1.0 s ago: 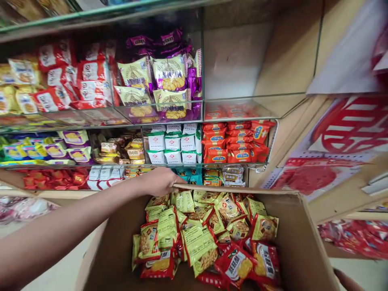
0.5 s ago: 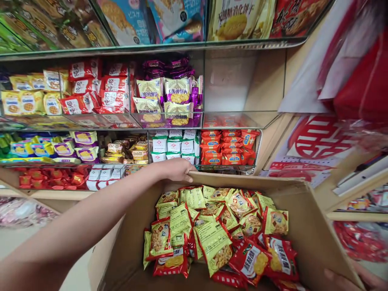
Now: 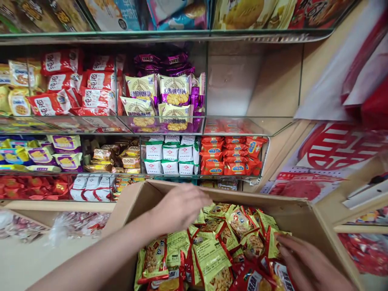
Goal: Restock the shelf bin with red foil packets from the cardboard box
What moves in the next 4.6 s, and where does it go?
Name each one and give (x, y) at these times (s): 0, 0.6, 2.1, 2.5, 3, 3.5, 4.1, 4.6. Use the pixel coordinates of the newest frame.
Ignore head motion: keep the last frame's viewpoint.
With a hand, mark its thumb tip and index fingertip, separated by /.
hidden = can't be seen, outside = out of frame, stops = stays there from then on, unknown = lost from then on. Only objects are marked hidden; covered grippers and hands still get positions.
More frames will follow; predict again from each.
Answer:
yellow and red foil snack packet: (240, 222) (214, 226) (215, 203) (217, 185) (217, 185) (246, 121) hidden hidden
left hand: (201, 207)/(214, 202) (208, 207)/(209, 204) (222, 216)/(217, 199) (207, 178)/(201, 180) (193, 166)/(197, 178) (163, 173)/(168, 165) (152, 179)/(155, 176) (153, 179)/(155, 175)
right hand: (267, 245)/(260, 231) (235, 240)/(224, 234) (229, 193)/(227, 179) (235, 174)/(234, 181) (239, 171)/(235, 181) (252, 120)/(256, 114) (208, 104)/(210, 102) unknown

